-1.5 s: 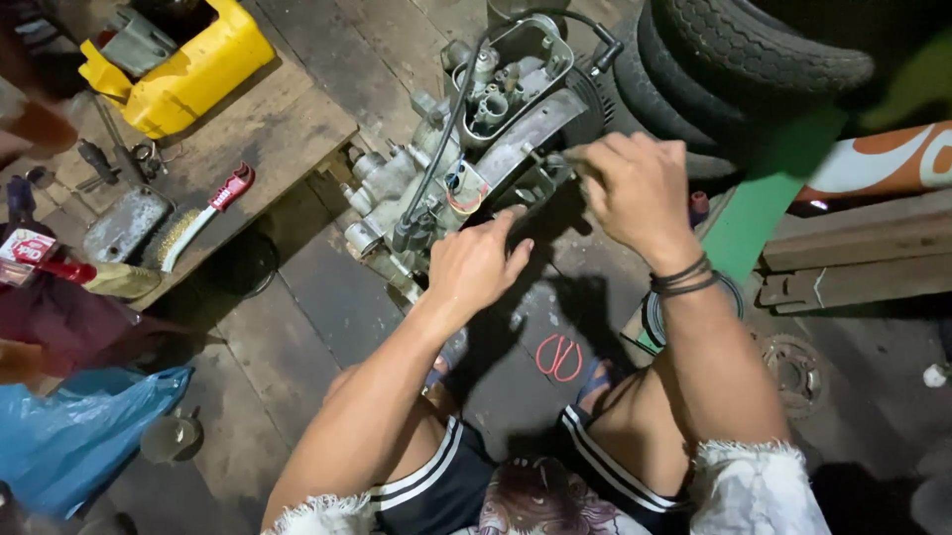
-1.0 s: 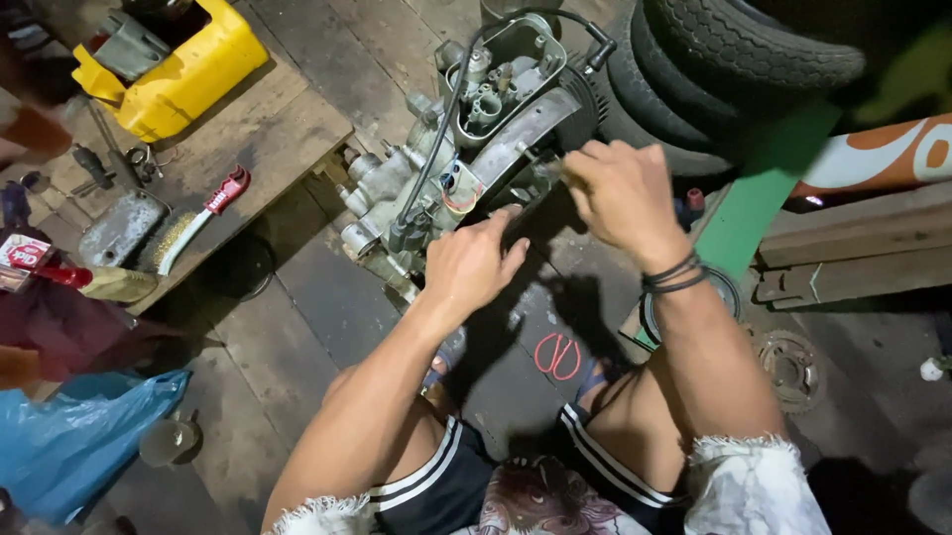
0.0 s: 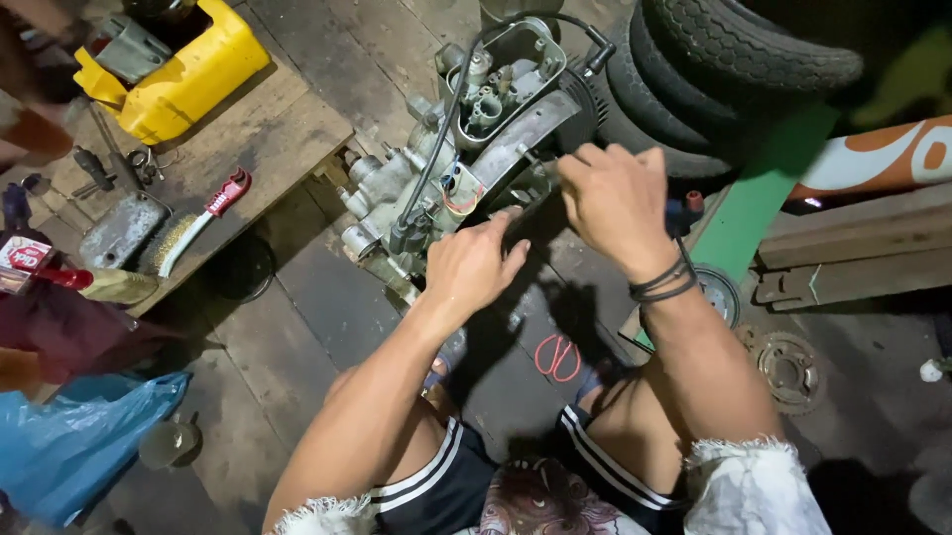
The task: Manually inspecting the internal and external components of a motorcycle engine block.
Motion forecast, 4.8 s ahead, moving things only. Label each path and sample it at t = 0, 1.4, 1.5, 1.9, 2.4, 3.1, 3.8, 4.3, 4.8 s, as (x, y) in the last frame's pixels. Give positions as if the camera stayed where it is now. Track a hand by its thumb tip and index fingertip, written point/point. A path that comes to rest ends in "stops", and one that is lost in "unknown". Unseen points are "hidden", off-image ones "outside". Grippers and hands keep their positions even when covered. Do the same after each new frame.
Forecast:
right hand: (570, 182)/(570, 184) (578, 183)/(581, 178) (571, 177)/(574, 169) (569, 174)/(567, 163) (564, 180)/(562, 172) (562, 165)/(562, 155) (558, 177)/(561, 175) (548, 172)/(551, 164) (561, 174)/(565, 165)

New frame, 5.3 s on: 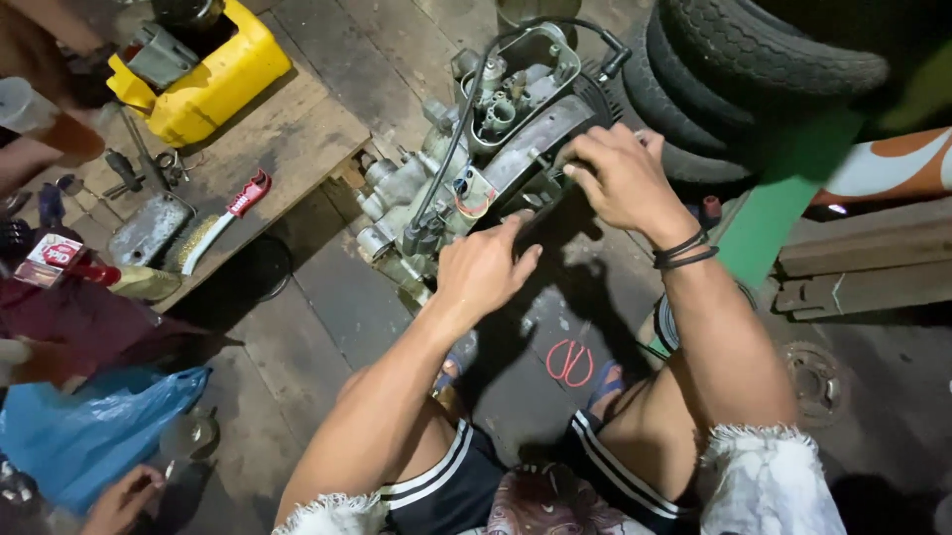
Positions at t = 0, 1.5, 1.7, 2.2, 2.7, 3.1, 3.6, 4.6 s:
right hand: (573, 172)/(576, 163) (571, 176)/(570, 167) (564, 165)/(563, 156) (571, 176)/(574, 171) (560, 173)/(559, 165) (562, 172)/(562, 164) (588, 185)/(589, 176) (575, 206)/(585, 206)

